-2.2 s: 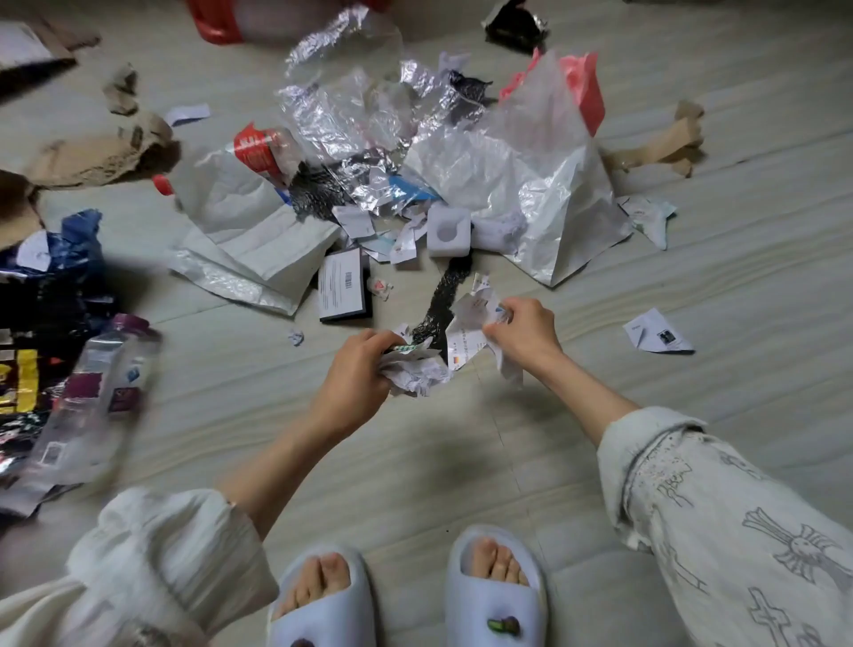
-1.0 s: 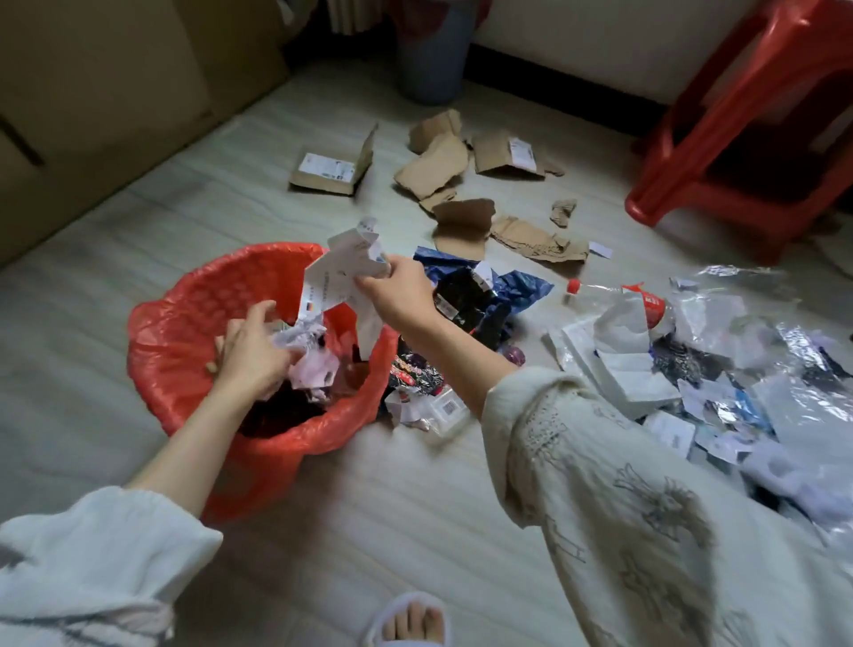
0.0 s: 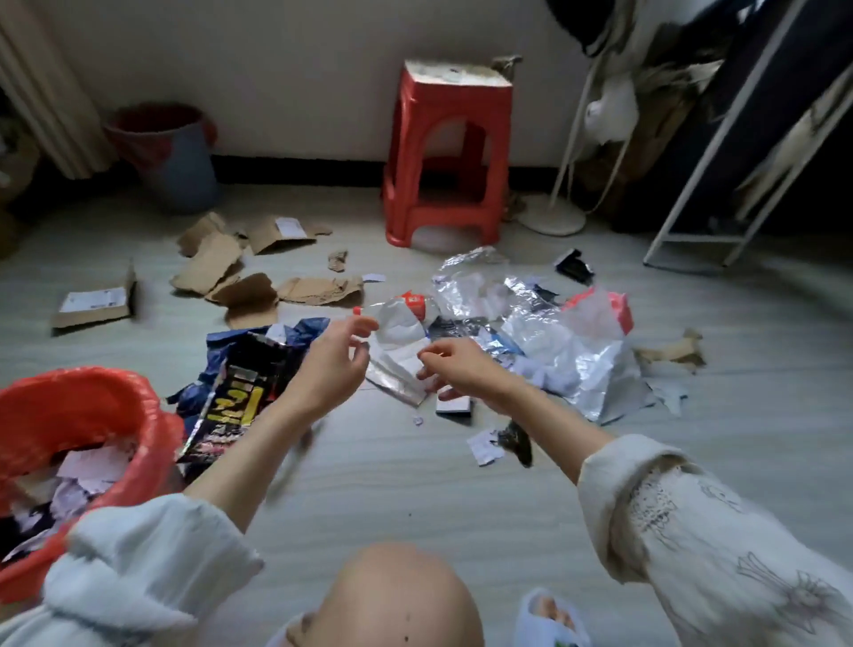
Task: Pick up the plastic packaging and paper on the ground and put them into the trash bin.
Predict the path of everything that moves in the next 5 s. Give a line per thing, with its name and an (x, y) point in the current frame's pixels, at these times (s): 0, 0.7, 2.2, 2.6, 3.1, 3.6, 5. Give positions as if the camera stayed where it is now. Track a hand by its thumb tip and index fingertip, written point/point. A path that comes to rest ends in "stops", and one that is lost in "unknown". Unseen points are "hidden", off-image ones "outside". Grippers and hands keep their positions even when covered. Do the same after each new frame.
black bubble wrap strip: (516, 442) (546, 446) (518, 500) (499, 495) (478, 479) (441, 432) (405, 454)
small white paper label: (485, 447) (485, 447) (485, 447) (508, 462) (488, 482) (459, 455) (422, 450)
triangular white paper piece: hidden hidden (647, 506) (577, 489) (572, 468) (550, 440) (485, 449)
flat black box with white label: (454, 404) (454, 404) (454, 404) (454, 404) (454, 404) (454, 404) (480, 412)
left hand: (363, 339)/(379, 321) (580, 419)/(585, 403) (527, 468)/(536, 466) (496, 486)/(503, 460) (508, 472)/(493, 461) (464, 434)/(466, 426) (410, 438)/(423, 433)
right hand: (426, 358)/(413, 366) (704, 457)/(705, 449) (627, 506)/(618, 494) (586, 475)/(583, 478) (579, 460)/(573, 463) (549, 418)/(548, 409) (489, 422)/(486, 421)

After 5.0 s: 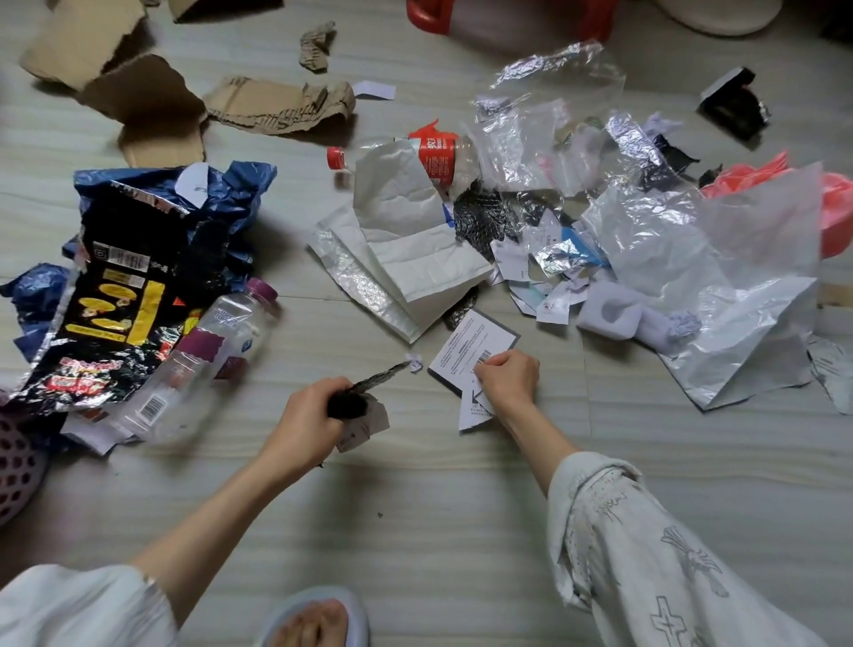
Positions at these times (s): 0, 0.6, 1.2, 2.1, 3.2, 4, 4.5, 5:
black bubble wrap strip: (357, 396) (396, 390) (371, 374) hidden hidden hidden hidden hidden
small white paper label: (364, 426) (428, 422) (415, 408) outside hidden hidden hidden hidden
triangular white paper piece: (475, 404) (467, 464) (455, 449) outside hidden hidden hidden hidden
flat black box with white label: (473, 351) (442, 426) (421, 412) outside hidden hidden hidden hidden
white padded mailer: (397, 240) (397, 240) (397, 240) (397, 240) (388, 227) (374, 312) (369, 325) (368, 329)
white foam block with paper scraps: (612, 311) (612, 311) (612, 311) (612, 311) (595, 301) (536, 303) (514, 344) (507, 353)
left hand: (340, 413)/(358, 413) (413, 413)/(409, 406) (408, 402)/(407, 391) outside (436, 322)/(451, 284) (427, 370)/(439, 307) (426, 388)/(424, 302) (421, 381)/(423, 309)
right hand: (484, 369)/(480, 364) (461, 435)/(462, 437) (438, 409)/(441, 406) outside (580, 315)/(601, 280) (529, 319)/(531, 266) (503, 358)/(509, 326) (496, 367)/(502, 292)

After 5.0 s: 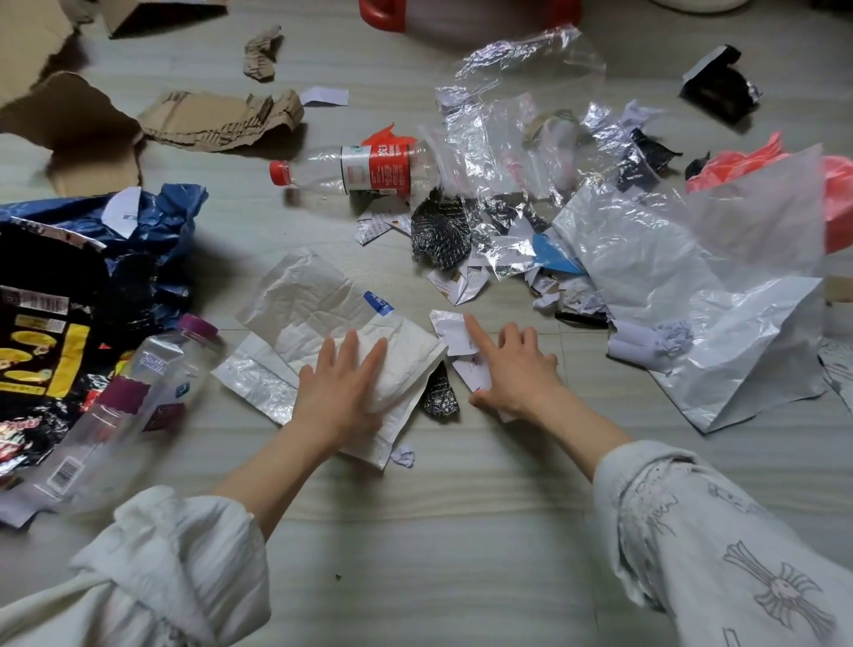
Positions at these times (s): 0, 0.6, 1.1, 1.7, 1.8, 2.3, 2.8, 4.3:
white padded mailer: (333, 352) (335, 353) (336, 351) (330, 338) (327, 335) (300, 286) outside outside
white foam block with paper scraps: (485, 370) (492, 354) (498, 342) (497, 342) (492, 349) (491, 325) outside hidden
left hand: (383, 413)/(382, 332) (387, 412)/(384, 337) (382, 407)/(387, 348) (313, 409)/(377, 358) (308, 406)/(374, 358) (256, 374)/(337, 321) unknown
right hand: (467, 392)/(469, 308) (473, 376)/(496, 330) (484, 358)/(492, 328) (492, 355)/(490, 347) (490, 370)/(487, 360) (481, 390)/(475, 375) unknown

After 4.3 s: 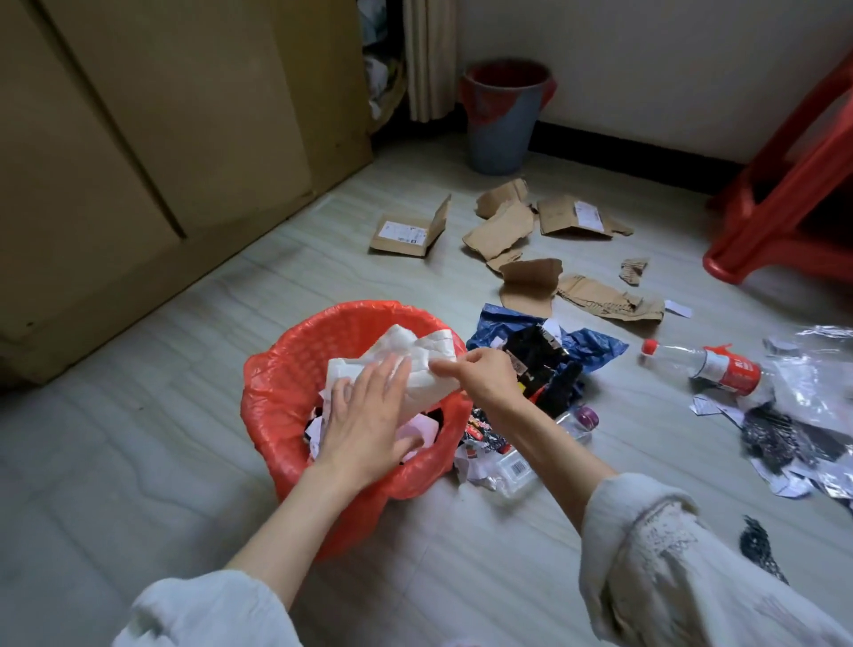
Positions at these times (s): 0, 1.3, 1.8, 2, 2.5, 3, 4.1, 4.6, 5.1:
white padded mailer: (393, 371) (371, 436) (403, 466) (416, 465) outside hidden outside outside outside
trash bin with red liner: (357, 400) (342, 432) (360, 460) (369, 435) (706, 400) outside outside stops
left hand: (414, 438)/(404, 359) (383, 469)/(404, 445) (398, 483)/(417, 474) (420, 446)/(431, 426) (802, 428)/(797, 402) outside outside outside outside
right hand: (428, 365)/(443, 381) (451, 424)/(443, 358) (483, 433)/(477, 421) (501, 429)/(503, 415) outside outside outside outside outside

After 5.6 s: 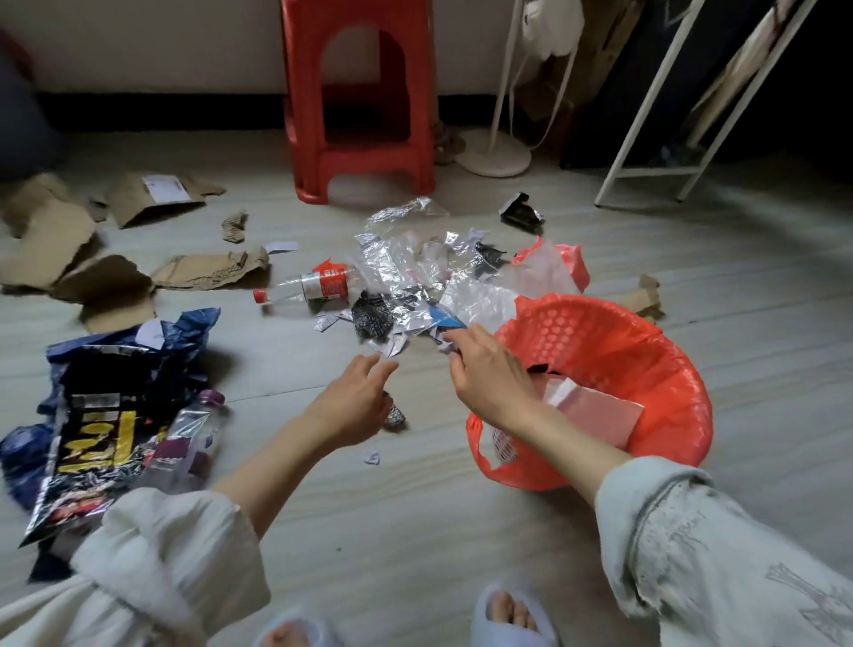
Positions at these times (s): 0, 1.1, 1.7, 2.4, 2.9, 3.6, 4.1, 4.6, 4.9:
small black bubble wrap scrap: (395, 418) (376, 445) (282, 437) (259, 468) (254, 479) (255, 516) (272, 533) (267, 542) (263, 546)
clear bottle with purple cap: (180, 451) (192, 440) (191, 473) stops
black and yellow snack bag: (93, 440) (93, 440) (109, 466) (162, 547) (179, 568) (178, 597) outside outside outside
left hand: (390, 393)/(393, 354) (204, 478)/(213, 448) (152, 510)/(126, 457) (141, 563)/(134, 540) (180, 543)/(110, 504) (144, 593)/(152, 575) outside/(160, 646) outside outside
right hand: (454, 350)/(443, 332) (373, 462)/(360, 458) (276, 440)/(262, 429) (250, 472)/(232, 467) (242, 481)/(225, 467) (245, 526)/(234, 499) (261, 542)/(249, 513) (256, 552)/(244, 525) (257, 555)/(238, 538)

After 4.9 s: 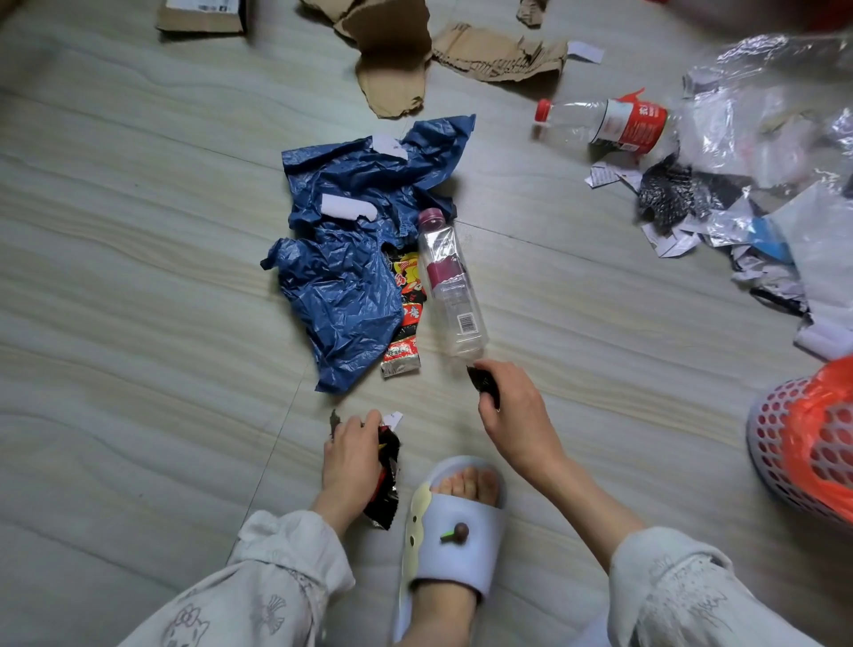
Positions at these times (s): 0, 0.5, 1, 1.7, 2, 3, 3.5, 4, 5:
small black bubble wrap scrap: (484, 383) (480, 385) (507, 377) outside outside outside hidden hidden hidden
black and yellow snack bag: (382, 474) (411, 412) (413, 410) (781, 265) outside outside outside outside outside
red and yellow wrapper strip: (404, 315) (408, 296) (405, 316) (827, 217) outside hidden hidden hidden hidden
left hand: (362, 446)/(373, 424) (396, 379)/(415, 336) (388, 381)/(400, 356) (717, 227)/(750, 217) outside outside outside outside outside
right hand: (492, 394)/(476, 367) (490, 395)/(471, 382) (516, 384)/(496, 372) outside outside outside outside outside (807, 443)/(804, 427)

